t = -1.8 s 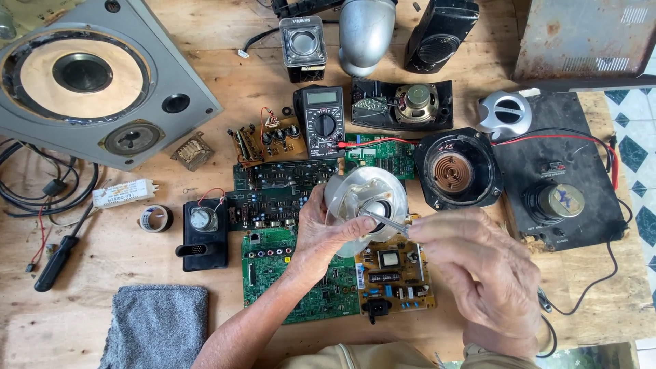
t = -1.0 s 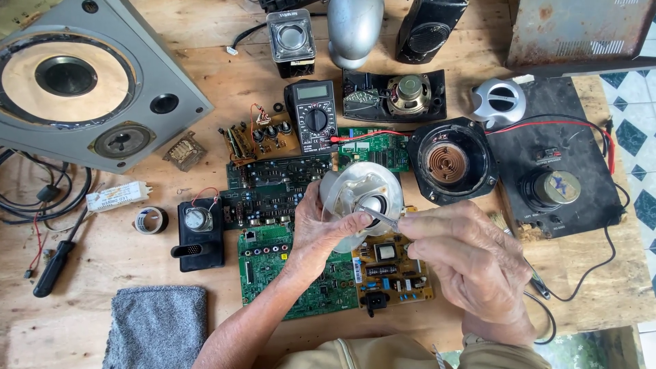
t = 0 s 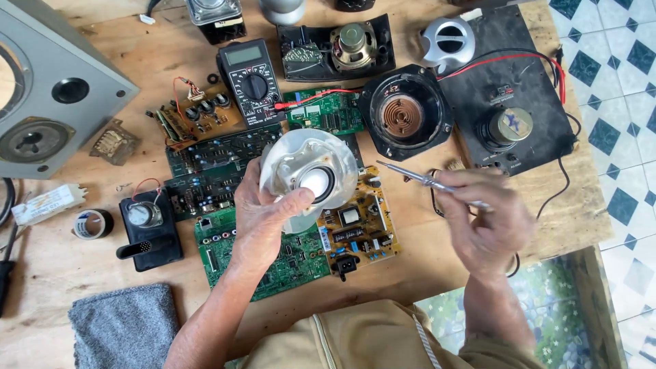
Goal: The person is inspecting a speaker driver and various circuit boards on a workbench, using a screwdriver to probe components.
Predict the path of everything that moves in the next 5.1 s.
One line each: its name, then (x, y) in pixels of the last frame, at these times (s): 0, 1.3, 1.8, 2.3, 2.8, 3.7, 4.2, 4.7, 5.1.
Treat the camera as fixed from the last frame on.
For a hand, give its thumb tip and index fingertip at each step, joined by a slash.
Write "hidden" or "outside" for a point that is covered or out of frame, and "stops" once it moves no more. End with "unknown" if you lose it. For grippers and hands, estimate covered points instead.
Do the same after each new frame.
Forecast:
round silver speaker with clear plastic flange: (309, 175) (317, 185) (317, 185) (318, 185) (320, 188) (322, 195) (317, 189) stops
clear-handled tester screwdriver: (430, 183) (406, 203) stops
small dark screw: hidden hidden hidden (422, 170) (420, 175) (347, 189) stops
left hand: (318, 195)/(283, 157) (325, 205)/(294, 168) (325, 205)/(295, 167) (326, 203)/(295, 169) (331, 211)/(298, 169) (334, 223)/(304, 177) (339, 223)/(299, 176) stops
right hand: (427, 190)/(448, 198) (408, 176)/(404, 173) (407, 174)/(407, 172) (422, 166)/(424, 164) (422, 173)/(426, 174) (350, 191)/(352, 187) stops

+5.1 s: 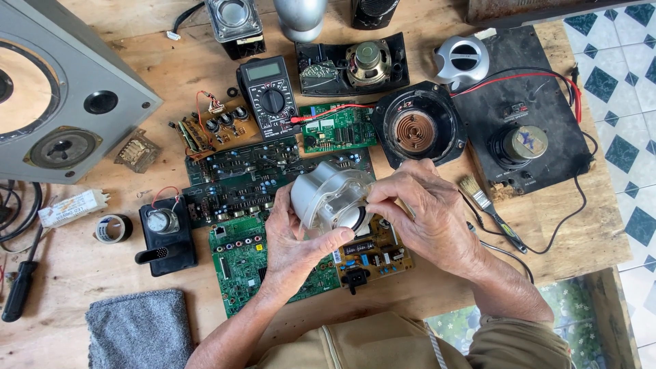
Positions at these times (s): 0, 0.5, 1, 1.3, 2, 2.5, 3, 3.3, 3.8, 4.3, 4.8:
round silver speaker with clear plastic flange: (333, 202) (334, 203) (340, 207) (341, 207) (344, 209) (343, 210) (338, 207) (339, 208) (344, 213) stops
small dark screw: (365, 204) (361, 200) (357, 195) (355, 190) hidden hidden hidden hidden hidden hidden (363, 196)
left hand: (354, 232)/(315, 187) (352, 230)/(312, 188) (354, 225)/(325, 186) (347, 222)/(325, 189) (351, 222)/(328, 191) (355, 226)/(326, 191) (353, 225)/(319, 189) (357, 226)/(324, 188) (358, 233)/(330, 194) (359, 229)/(332, 192) (358, 224)/(331, 189)
right hand: (366, 201)/(368, 199) (364, 194)/(364, 194) (357, 191)/(362, 192) (364, 182)/(354, 189) (372, 189)/(360, 194) (366, 193)/(371, 188) (360, 190)/(367, 190) (361, 190)/(361, 190) (368, 199)/(364, 199) (367, 197)/(366, 199) (370, 194)/(372, 196)

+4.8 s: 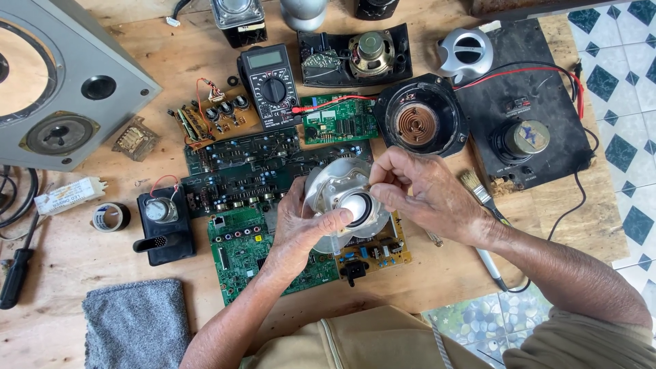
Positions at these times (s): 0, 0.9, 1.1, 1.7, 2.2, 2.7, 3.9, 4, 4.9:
round silver speaker with clear plastic flange: (347, 202) (350, 205) (351, 203) (340, 194) (338, 192) stops
clear-handled tester screwdriver: (419, 216) (419, 216) (419, 216) (419, 216) (436, 212) (398, 192) (423, 149) (424, 150) (411, 154)
small dark screw: (366, 188) (367, 189) (368, 187) (353, 175) (348, 174) stops
left hand: (360, 216)/(333, 181) (355, 214)/(337, 188) (355, 213)/(339, 187) (336, 199)/(324, 170) (333, 196)/(320, 165) (332, 192)/(320, 163) (325, 196)/(317, 162) (325, 196)/(318, 164) (327, 198)/(321, 169)
right hand: (373, 186)/(375, 188) (372, 191)/(375, 187) (372, 189)/(375, 185) (426, 246)/(434, 223) (447, 220)/(436, 213) (405, 203)/(394, 186) (411, 166)/(444, 145) (410, 164)/(446, 149) (403, 166)/(433, 150)

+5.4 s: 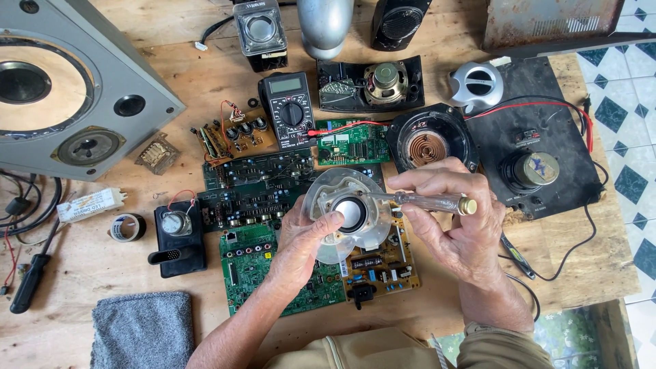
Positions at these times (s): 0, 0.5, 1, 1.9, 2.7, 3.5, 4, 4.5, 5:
round silver speaker with clear plastic flange: (346, 211) (347, 211) (345, 208) (336, 202) (324, 194) (325, 196) (328, 196) (320, 196) (317, 192)
clear-handled tester screwdriver: (420, 201) (423, 198) (417, 196) (398, 206) (389, 197) (402, 196) (415, 202) (407, 204) (395, 205)
small dark screw: (359, 193) (361, 194) (359, 190) (349, 183) (339, 176) stops
left hand: (339, 218)/(333, 186) (341, 218)/(334, 188) (338, 215)/(329, 186) (332, 208)/(318, 182) (324, 208)/(300, 178) (330, 210)/(302, 179) (327, 213)/(303, 182) (326, 213)/(299, 183) (329, 210)/(299, 178)
right hand: (403, 207)/(428, 190) (405, 202)/(447, 181) (398, 198)/(442, 182) (394, 217)/(398, 207) (393, 210)/(404, 198) (401, 201)/(422, 190) (418, 203)/(420, 200) (434, 202)/(417, 203) (393, 215)/(416, 203)

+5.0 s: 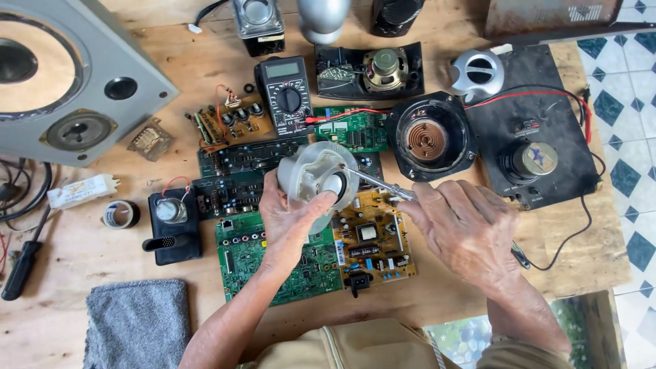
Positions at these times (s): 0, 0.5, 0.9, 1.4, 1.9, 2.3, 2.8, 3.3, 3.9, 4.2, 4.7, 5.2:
round silver speaker with clear plastic flange: (320, 179) (323, 181) (322, 182) (326, 183) (329, 185) (330, 188) (345, 194) stops
clear-handled tester screwdriver: (400, 192) (406, 191) (401, 195) (402, 196) (407, 199) (408, 193) (437, 196) (440, 236) (434, 231) stops
small dark screw: (342, 167) (349, 168) (348, 169) (351, 172) (354, 173) (357, 176) (358, 175) (359, 173) (359, 176) (358, 176) (357, 173) (353, 171)
left hand: (332, 198)/(301, 165) (336, 200)/(304, 169) (336, 200)/(304, 169) (339, 202)/(308, 170) (340, 204)/(310, 170) (344, 205)/(316, 175) (341, 208)/(319, 173) (357, 201)/(324, 174) (357, 205)/(324, 176) (353, 206)/(325, 175) (349, 198)/(327, 170) (341, 194)/(326, 174)
right hand: (398, 203)/(421, 190) (401, 197)/(425, 192) (447, 188)/(417, 194) (438, 184)/(417, 196) (430, 191)/(421, 195) (422, 187)/(415, 189) (440, 193)/(452, 187) (437, 235)/(442, 233) (437, 203)/(432, 202) (433, 198)/(433, 202) (436, 201)/(440, 196) (436, 197)/(439, 198)

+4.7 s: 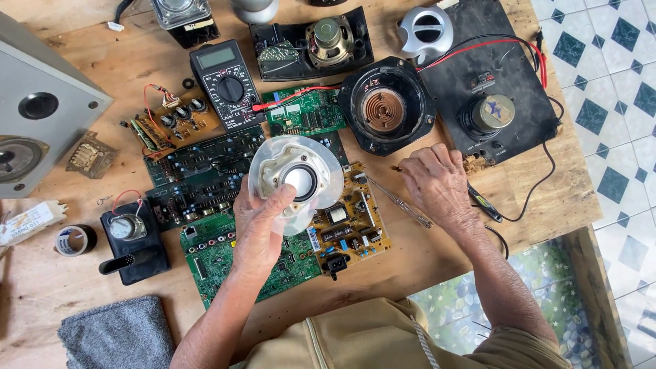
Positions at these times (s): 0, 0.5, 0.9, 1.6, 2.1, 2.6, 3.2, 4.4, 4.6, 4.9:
clear-handled tester screwdriver: (401, 203) (401, 203) (401, 203) (401, 203) (401, 203) (401, 203) (401, 203) (401, 203) (407, 206) (418, 200)
small dark screw: (304, 158) (300, 156) (310, 157) (303, 154) (307, 156) (312, 157) (319, 158) (309, 156) (304, 157) (304, 153)
small dark screw: (396, 169) (387, 177) (377, 185) (299, 204) (297, 206) hidden hidden hidden hidden hidden
left hand: (299, 186)/(274, 160) (291, 183)/(275, 165) (290, 187)/(278, 171) (294, 190)/(268, 172) (299, 191)/(270, 174) (303, 193)/(270, 172) (311, 192)/(272, 164) (298, 190)/(280, 171) stops
right hand: (398, 172)/(401, 166) (398, 167)/(400, 168) (375, 185)/(373, 185) (308, 206)/(304, 206) (310, 205)/(304, 209) (314, 202)/(310, 210) (295, 199)/(308, 199) (409, 218)/(420, 212) (421, 213)/(428, 209) (426, 202)/(427, 198)

